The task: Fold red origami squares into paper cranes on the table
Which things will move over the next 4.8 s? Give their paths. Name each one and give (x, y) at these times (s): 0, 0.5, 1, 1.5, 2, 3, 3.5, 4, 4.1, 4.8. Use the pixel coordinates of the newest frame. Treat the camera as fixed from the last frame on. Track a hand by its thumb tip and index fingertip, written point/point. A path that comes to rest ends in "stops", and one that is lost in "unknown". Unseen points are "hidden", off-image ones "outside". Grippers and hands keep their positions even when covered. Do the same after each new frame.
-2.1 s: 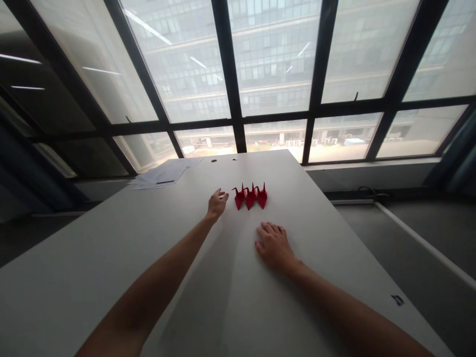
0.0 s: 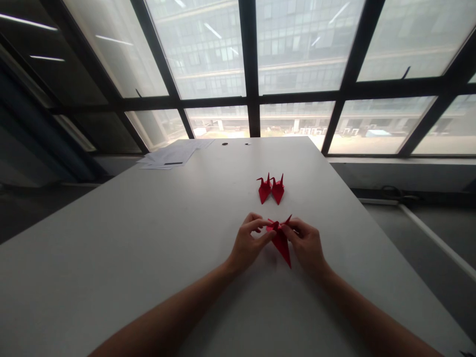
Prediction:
red origami paper crane: (280, 238) (272, 228) (267, 224) (275, 221) (276, 223) (285, 219) (289, 222) (289, 222) (284, 222) (283, 227)
left hand: (276, 232)/(275, 226) (262, 219)/(261, 220) (258, 216)/(258, 217) (268, 223)/(267, 222) (265, 222)/(263, 222) (279, 233)/(277, 228) (281, 236)/(279, 228) (277, 232)/(273, 224) (280, 236)/(273, 226) (279, 236)/(274, 229)
right hand: (283, 226)/(280, 231) (293, 219)/(291, 218) (289, 231)/(281, 219) (280, 228)/(276, 226) (281, 228)/(277, 225) (295, 217)/(291, 217) (289, 229)/(291, 216) (299, 214)/(288, 218) (294, 216)/(286, 218) (291, 220)/(287, 225)

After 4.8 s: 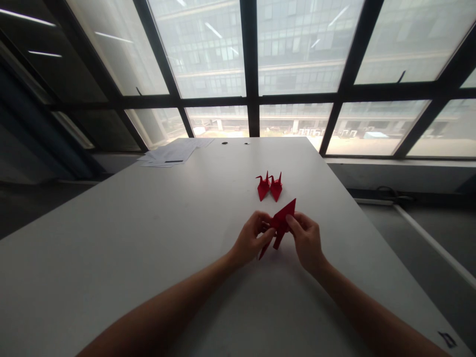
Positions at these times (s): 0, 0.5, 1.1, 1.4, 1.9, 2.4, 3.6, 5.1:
red origami paper crane: (280, 222) (276, 220) (277, 220) (280, 220) (277, 226) (275, 228) (272, 233) (274, 221)
left hand: (277, 230)/(272, 224) (271, 224)/(272, 223) (274, 227)/(273, 221) (274, 227)/(272, 223) (271, 222)/(270, 217) (267, 224)/(268, 224) (267, 220)/(266, 224) (261, 214)/(258, 219)
right hand: (288, 216)/(284, 220) (285, 214)/(284, 217) (283, 218)/(286, 206) (278, 222)/(274, 219) (284, 217)/(281, 215) (280, 221)/(281, 218) (278, 222)/(279, 220) (286, 223)/(284, 226)

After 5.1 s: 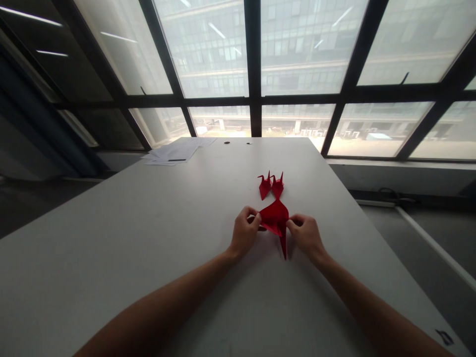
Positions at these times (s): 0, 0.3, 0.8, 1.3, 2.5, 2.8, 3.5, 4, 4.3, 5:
red origami paper crane: (275, 220) (276, 220) (281, 221) (286, 222) (272, 217) (273, 217) (275, 214) (274, 219) (274, 211) (274, 214)
left hand: (263, 213)/(259, 218) (266, 214)/(261, 220) (269, 219)/(265, 222) (274, 225)/(268, 225) (271, 219)/(271, 217) (268, 214)/(262, 211) (262, 214)/(261, 217) (269, 215)/(266, 218) (270, 218)/(270, 220) (261, 214)/(264, 220)
right hand: (287, 222)/(285, 225) (288, 217)/(287, 220) (297, 209)/(296, 213) (300, 210)/(301, 215) (278, 217)/(278, 220) (281, 215)/(280, 217) (283, 214)/(283, 217) (285, 217)/(283, 215) (275, 220)/(280, 226) (288, 212)/(286, 221)

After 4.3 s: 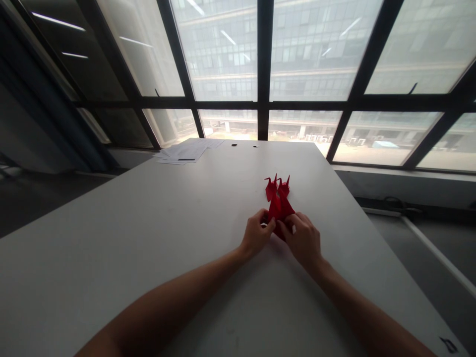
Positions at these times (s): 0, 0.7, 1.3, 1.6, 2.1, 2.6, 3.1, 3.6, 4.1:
red origami paper crane: (280, 213) (280, 216) (277, 216) (278, 217) (281, 215) (285, 216) (287, 217) (280, 203) (282, 207)
left hand: (276, 219)/(276, 221) (267, 215)/(269, 222) (266, 212)/(269, 222) (269, 213)/(273, 220) (273, 217)/(279, 215) (275, 222)/(281, 212) (276, 224)/(283, 214) (263, 209)/(265, 214) (265, 209)/(266, 219)
right hand: (281, 222)/(286, 227) (293, 214)/(291, 223) (289, 214)/(287, 225) (288, 216)/(290, 224) (286, 218)/(288, 225) (290, 216)/(290, 224) (293, 217)/(293, 225) (297, 214)/(298, 225) (300, 208)/(296, 208)

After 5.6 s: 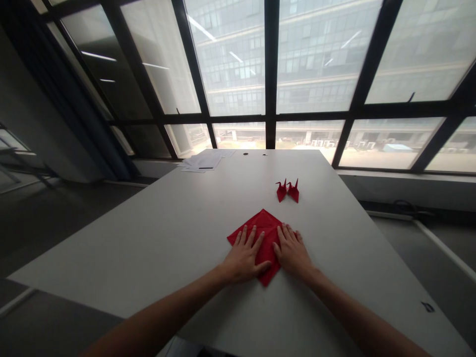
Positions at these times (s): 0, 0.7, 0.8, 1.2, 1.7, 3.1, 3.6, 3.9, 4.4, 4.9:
red origami paper crane: (263, 243) (261, 253) (262, 249) (260, 243) (257, 234) (238, 220) stops
red origami paper crane: (293, 192) (293, 192) (293, 192) (293, 192) (293, 192) (289, 203) (290, 201) (287, 203) (293, 199) (295, 196)
left hand: (267, 265)/(262, 234) (259, 228)/(262, 215) (262, 232)/(264, 218) (258, 231)/(260, 217) (254, 230)/(254, 216) (289, 202)/(285, 202) (288, 201)/(288, 202) (280, 199)/(283, 197) (285, 200)/(285, 198) (290, 203)/(290, 201)
right hand: (275, 243)/(278, 228) (271, 243)/(267, 226) (274, 236)/(269, 221) (260, 238)/(270, 223) (260, 233)/(276, 218) (293, 196)/(291, 200) (293, 205)/(288, 207) (297, 205)/(293, 205) (298, 206)/(297, 201) (299, 203)/(298, 205)

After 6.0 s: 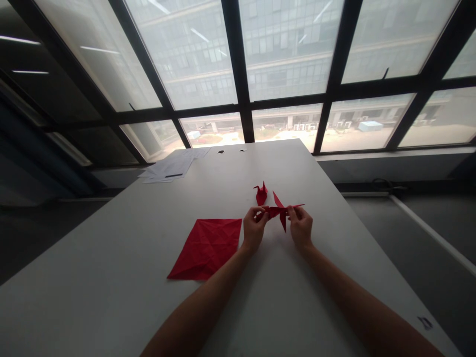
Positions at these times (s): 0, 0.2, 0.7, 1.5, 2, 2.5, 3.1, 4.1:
red origami paper crane: (281, 211) (282, 212) (284, 212) (281, 215) (290, 219) (286, 225) (283, 227) (271, 213)
left hand: (268, 212)/(266, 211) (269, 214)/(264, 206) (271, 215)/(266, 208) (275, 218)/(274, 218) (271, 217)/(276, 220) (284, 224)/(281, 223) (279, 219)/(273, 214) (267, 214)/(265, 207)
right hand: (289, 206)/(286, 210) (290, 205)/(288, 210) (293, 205)/(293, 208) (292, 205)/(291, 209) (299, 202)/(299, 203) (293, 206)/(291, 207) (291, 208)/(288, 211) (273, 222)/(278, 213)

